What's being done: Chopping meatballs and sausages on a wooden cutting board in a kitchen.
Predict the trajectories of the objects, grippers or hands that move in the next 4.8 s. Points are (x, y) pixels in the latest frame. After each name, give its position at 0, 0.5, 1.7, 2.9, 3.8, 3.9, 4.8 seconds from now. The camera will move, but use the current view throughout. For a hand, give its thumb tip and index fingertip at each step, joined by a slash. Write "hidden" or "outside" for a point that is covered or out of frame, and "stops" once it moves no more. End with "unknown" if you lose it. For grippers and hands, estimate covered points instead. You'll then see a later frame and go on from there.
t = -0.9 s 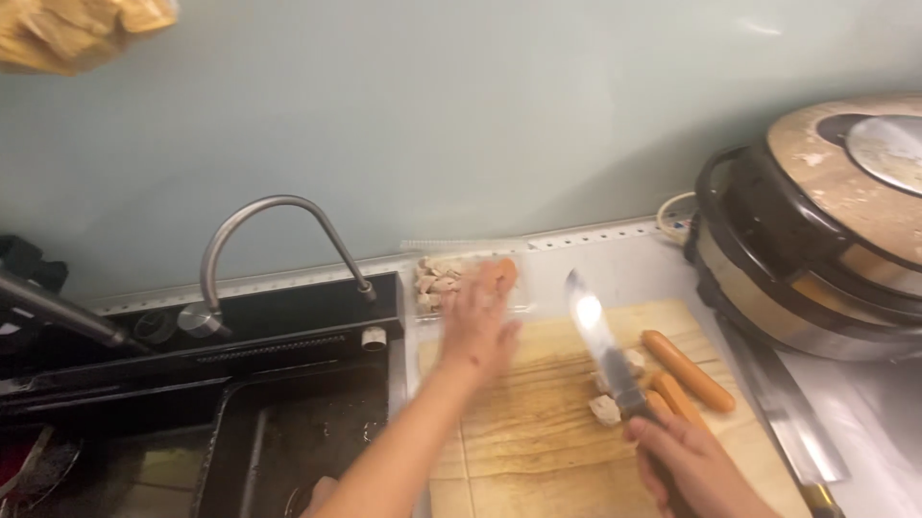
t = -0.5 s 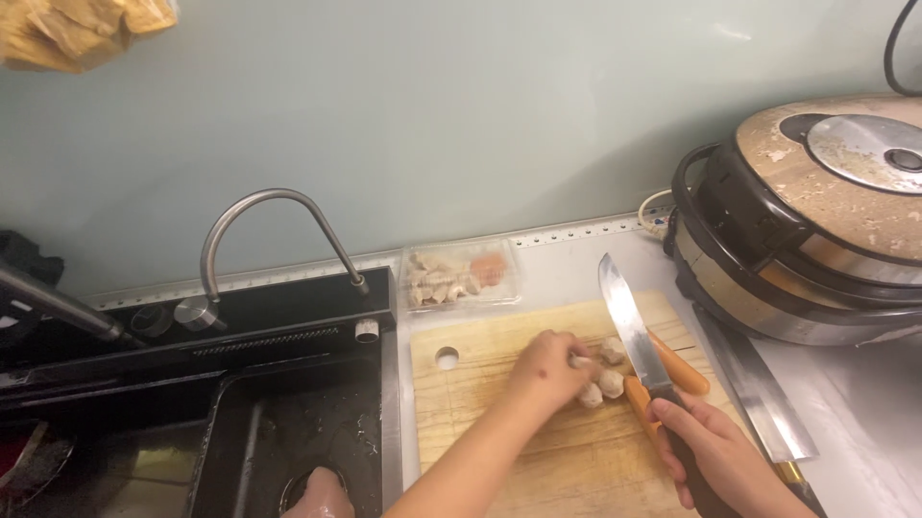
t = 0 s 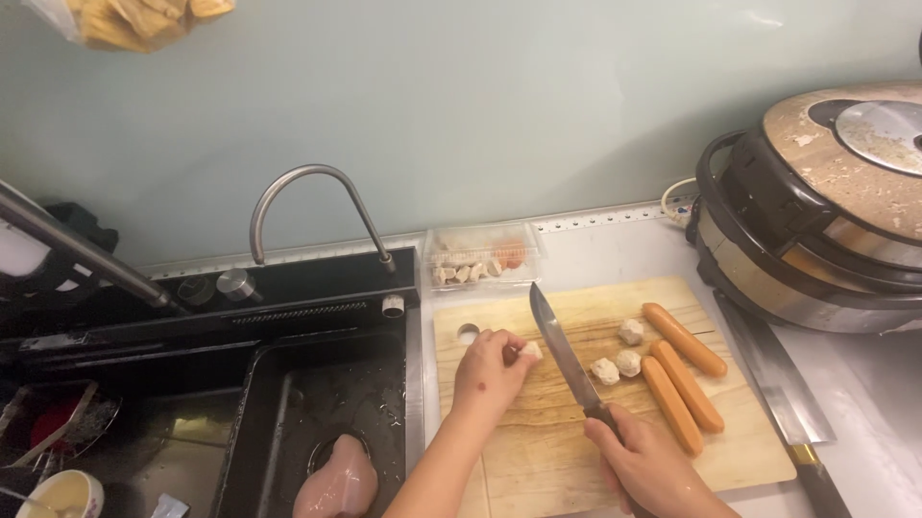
pointed kitchen knife with dark handle: (579, 381) (566, 391) (552, 410) (614, 369) (567, 386) (564, 382) (623, 341)
pale meatball: (529, 351) (521, 354) (519, 364) (577, 371) (536, 343) (536, 341) (554, 337)
left hand: (530, 353)/(515, 350) (531, 356)/(516, 357) (509, 363)/(506, 367) (583, 377)/(577, 365) (536, 349)/(524, 351) (537, 348)/(523, 350) (551, 340)/(558, 335)
right hand: (588, 423)/(595, 448) (582, 433)/(603, 433) (566, 449)/(582, 445) (614, 400)/(628, 429) (579, 420)/(603, 429) (576, 415)/(599, 422) (627, 379)/(636, 397)

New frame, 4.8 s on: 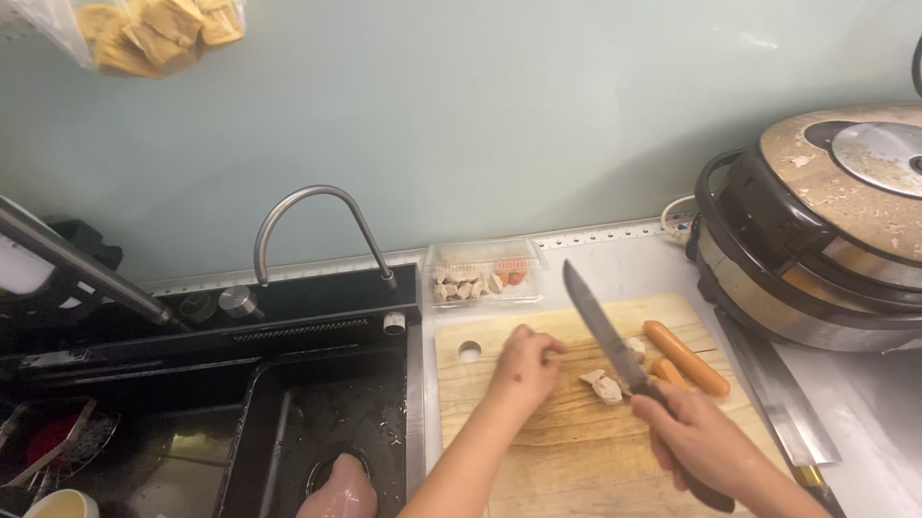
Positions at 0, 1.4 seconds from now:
pointed kitchen knife with dark handle: (624, 361) (565, 401)
left hand: (552, 359)/(559, 354) (476, 317)/(471, 317)
right hand: (628, 399)/(637, 418) (588, 452)/(597, 430)

